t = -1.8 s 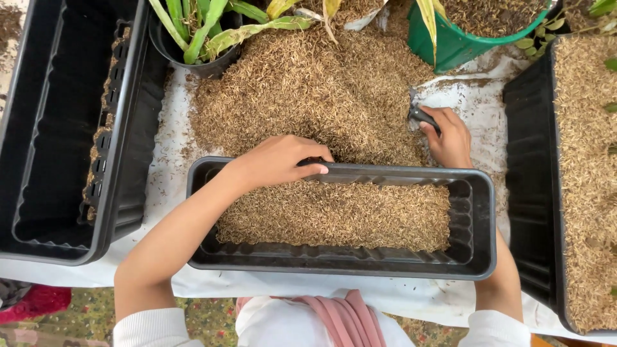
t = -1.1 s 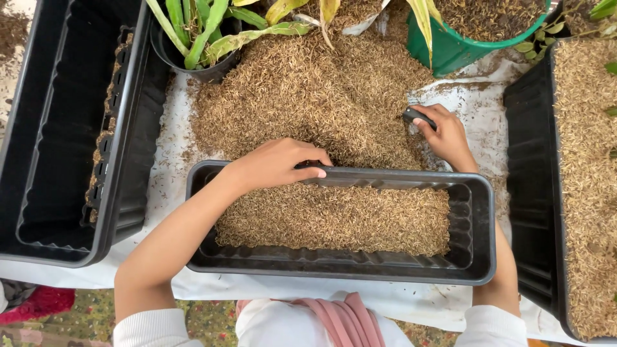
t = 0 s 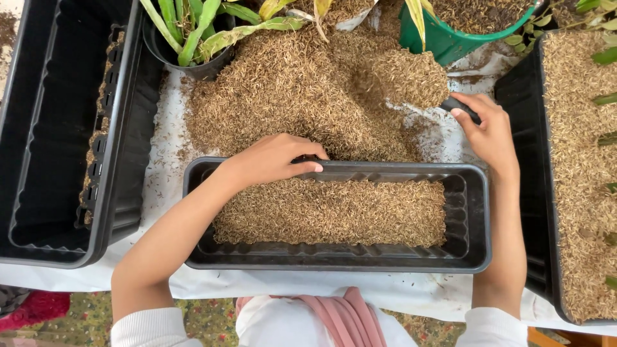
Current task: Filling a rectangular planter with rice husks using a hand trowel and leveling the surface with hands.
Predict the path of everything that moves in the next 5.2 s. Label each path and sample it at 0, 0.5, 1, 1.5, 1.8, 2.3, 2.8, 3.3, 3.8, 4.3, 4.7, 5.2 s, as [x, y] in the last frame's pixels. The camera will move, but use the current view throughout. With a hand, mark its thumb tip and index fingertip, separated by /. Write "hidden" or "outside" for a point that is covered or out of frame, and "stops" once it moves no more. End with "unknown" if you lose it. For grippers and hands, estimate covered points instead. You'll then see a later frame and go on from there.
black hand trowel: [440, 97] [451, 144] [453, 207] [525, 164] [467, 141] [431, 140] stops
left hand: [315, 168]/[322, 164] [316, 168]/[324, 163] [316, 167]/[324, 162] [316, 167]/[323, 162] [317, 165]/[325, 160] [315, 153]/[313, 157] [314, 146]/[309, 152] [302, 132]/[307, 133] [299, 131]/[304, 133] stops
right hand: [454, 115]/[452, 94] [471, 165]/[470, 141] [480, 229]/[474, 201] [540, 210]/[557, 187] [492, 179]/[493, 163] [389, 229]/[378, 202] [338, 218]/[315, 217] [261, 245]/[245, 222] [238, 245]/[227, 213] [246, 241]/[233, 201] [238, 243]/[227, 213] [241, 246]/[228, 210]

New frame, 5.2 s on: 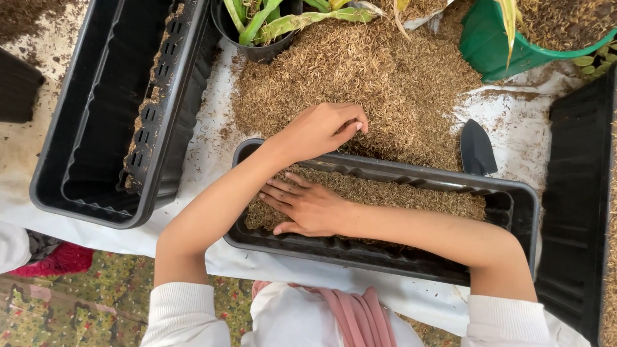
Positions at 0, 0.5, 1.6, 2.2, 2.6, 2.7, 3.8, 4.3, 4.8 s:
right hand: [275, 234]/[264, 196] [305, 244]/[293, 220] [332, 230]/[321, 184] [324, 247]/[306, 210] [325, 228]/[309, 190] [327, 243]/[306, 215] [385, 231]/[349, 217] [379, 206]/[353, 186] [356, 251]/[349, 221]

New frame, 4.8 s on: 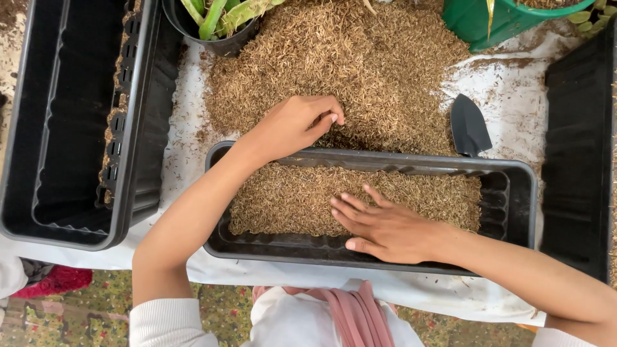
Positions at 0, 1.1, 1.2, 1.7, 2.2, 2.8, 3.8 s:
left hand: [330, 118]/[334, 124] [330, 117]/[332, 126] [329, 119]/[332, 127] [333, 121]/[336, 130] [335, 120]/[339, 128] [334, 120]/[340, 127] [403, 233]/[427, 197]
right hand: [343, 245]/[335, 214] [364, 257]/[370, 236] [352, 245]/[351, 217] [347, 226]/[340, 182] [402, 223]/[392, 180] [414, 201]/[392, 179] [520, 205]/[514, 187]

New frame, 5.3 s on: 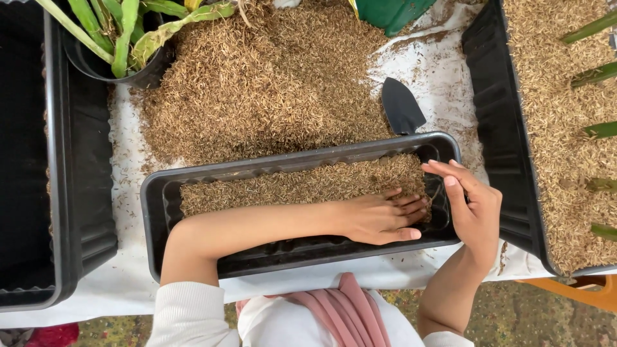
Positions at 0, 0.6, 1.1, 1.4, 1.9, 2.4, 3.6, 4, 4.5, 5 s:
left hand: [412, 239]/[421, 213] [380, 238]/[400, 211] [350, 248]/[373, 218] [352, 238]/[376, 211] [388, 229]/[412, 213] [406, 229]/[421, 205] [400, 218]/[426, 195] [395, 219]/[424, 203] [384, 201]/[412, 182] [406, 206]/[426, 174]

